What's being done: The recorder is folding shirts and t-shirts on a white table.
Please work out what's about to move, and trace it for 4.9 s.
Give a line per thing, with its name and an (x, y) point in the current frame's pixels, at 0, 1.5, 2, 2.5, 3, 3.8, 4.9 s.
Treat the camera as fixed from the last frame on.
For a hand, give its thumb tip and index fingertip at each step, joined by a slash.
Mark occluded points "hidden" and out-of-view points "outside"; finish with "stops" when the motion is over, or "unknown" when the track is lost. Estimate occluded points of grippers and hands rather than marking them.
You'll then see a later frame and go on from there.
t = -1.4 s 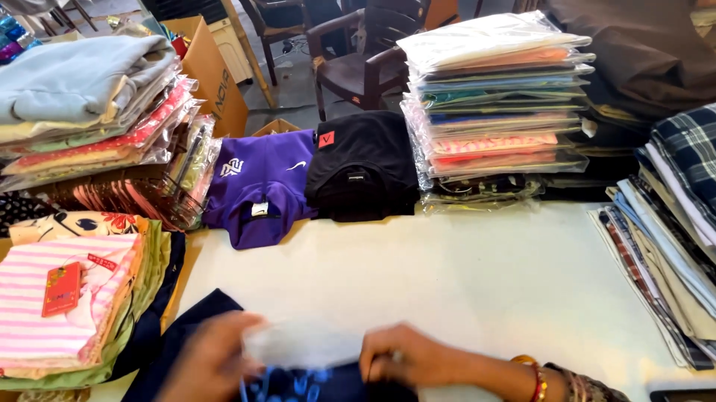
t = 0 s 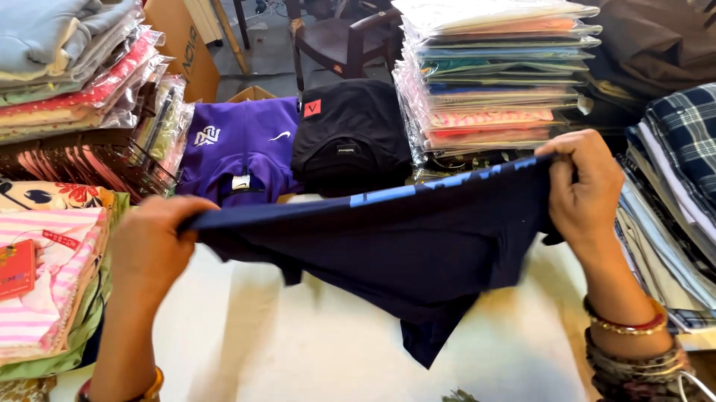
navy blue t-shirt: (380, 246) (376, 298) (382, 269) (376, 269) (377, 270) (375, 305) (367, 299)
left hand: (200, 227)/(211, 208) (250, 264)/(251, 263) (259, 204)/(254, 201) (267, 310)/(269, 288) (221, 345)/(230, 328) outside/(210, 400) (316, 283)/(318, 247)
right hand: (560, 151)/(548, 155) (500, 278)/(503, 271) (487, 201)/(497, 187) (537, 308)/(523, 291) (564, 350)/(548, 337) (592, 362)/(569, 338) (424, 280)/(413, 242)

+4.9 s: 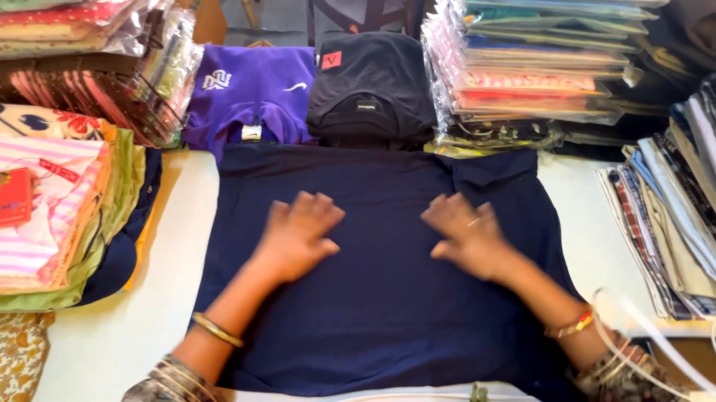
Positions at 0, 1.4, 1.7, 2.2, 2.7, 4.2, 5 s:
navy blue t-shirt: (380, 268) (374, 272) (378, 283) (373, 285) (371, 257) (375, 258) (384, 259)
left hand: (330, 248)/(333, 211) (211, 180)/(201, 170) (200, 208)/(206, 190) (220, 199)/(218, 192) (223, 170)/(220, 162) (214, 173)/(212, 175) (237, 218)/(257, 194)
right hand: (439, 253)/(430, 214) (527, 180)/(537, 188) (523, 192)/(526, 182) (531, 199)/(535, 193) (535, 159)/(531, 155) (552, 160)/(553, 161) (504, 238)/(480, 215)

